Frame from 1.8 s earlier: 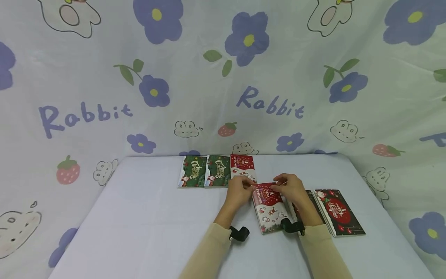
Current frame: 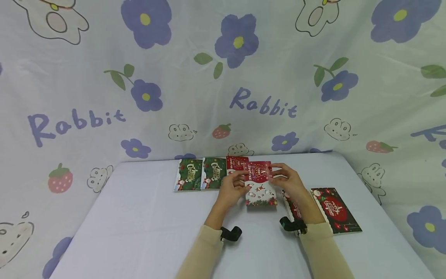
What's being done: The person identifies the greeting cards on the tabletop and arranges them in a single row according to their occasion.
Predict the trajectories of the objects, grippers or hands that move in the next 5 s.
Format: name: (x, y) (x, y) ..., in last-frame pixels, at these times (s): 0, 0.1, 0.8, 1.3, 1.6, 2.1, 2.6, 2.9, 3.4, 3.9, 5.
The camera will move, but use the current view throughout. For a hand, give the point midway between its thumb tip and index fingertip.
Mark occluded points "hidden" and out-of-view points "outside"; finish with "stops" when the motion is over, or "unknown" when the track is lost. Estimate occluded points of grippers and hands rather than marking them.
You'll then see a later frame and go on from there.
red and white Christmas card: (260, 184) (259, 183) (254, 180) (255, 180) (257, 177) (262, 167) (265, 169) (264, 169) stops
left hand: (243, 181) (242, 180) (235, 179) (235, 180) (238, 178) (245, 168) (248, 168) (247, 170) (247, 171) (247, 172) (246, 176)

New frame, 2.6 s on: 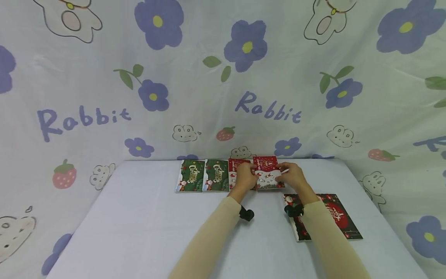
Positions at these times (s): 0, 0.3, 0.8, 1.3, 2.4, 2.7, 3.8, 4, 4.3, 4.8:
dark Christmas card with red circle: (301, 217) (301, 217) (301, 217) (301, 217) (301, 217) (301, 217) (301, 217) (301, 217) (314, 218) (312, 213)
left hand: (251, 171) (249, 173) (249, 174) (249, 175) (249, 179) (251, 177) (277, 194) (280, 197) stops
right hand: (269, 173) (269, 174) (267, 175) (267, 175) (267, 178) (267, 176) (288, 187) (293, 191) (296, 193) (301, 191)

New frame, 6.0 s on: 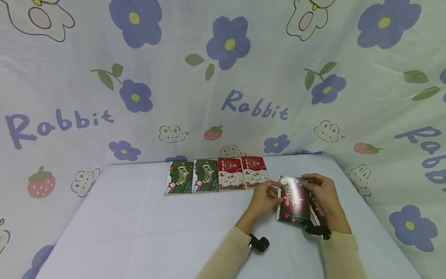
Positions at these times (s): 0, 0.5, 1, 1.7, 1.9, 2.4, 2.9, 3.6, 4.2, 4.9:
dark Christmas card with red circle: (294, 200) (294, 198) (282, 185) (276, 182) (276, 182) (278, 179) (281, 168) stops
left hand: (276, 195) (276, 198) (265, 186) (257, 183) (257, 184) (260, 181) (264, 170) (264, 173) stops
right hand: (296, 179) (298, 177) (288, 176) (281, 182) (281, 182) (283, 178) (283, 170) (283, 173) (281, 173) (281, 176)

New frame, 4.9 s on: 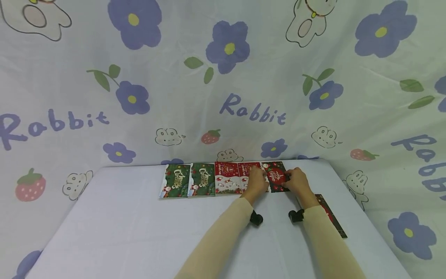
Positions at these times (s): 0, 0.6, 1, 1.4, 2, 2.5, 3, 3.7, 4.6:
dark Christmas card with red circle: (330, 215) (330, 215) (330, 215) (330, 215) (330, 215) (330, 215) (340, 226) stops
left hand: (260, 181) (260, 181) (261, 182) (263, 181) (280, 189) (291, 198) (295, 201) stops
right hand: (278, 180) (278, 180) (278, 181) (280, 178) (298, 181) (313, 189) (321, 195) (320, 199) (315, 196)

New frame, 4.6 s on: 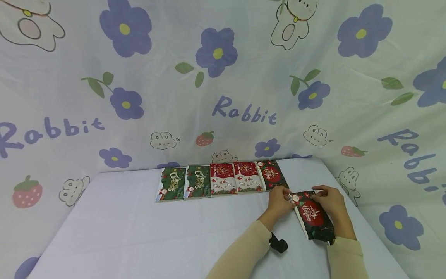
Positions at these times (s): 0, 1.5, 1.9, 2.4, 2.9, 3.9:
dark Christmas card with red circle: (312, 214) (309, 203) (305, 200) (302, 196) (302, 196) (296, 183)
left hand: (287, 201) (291, 203) (289, 200) (286, 197) (285, 196) (280, 186)
right hand: (308, 193) (315, 187) (308, 185) (307, 196) (306, 196) (304, 183)

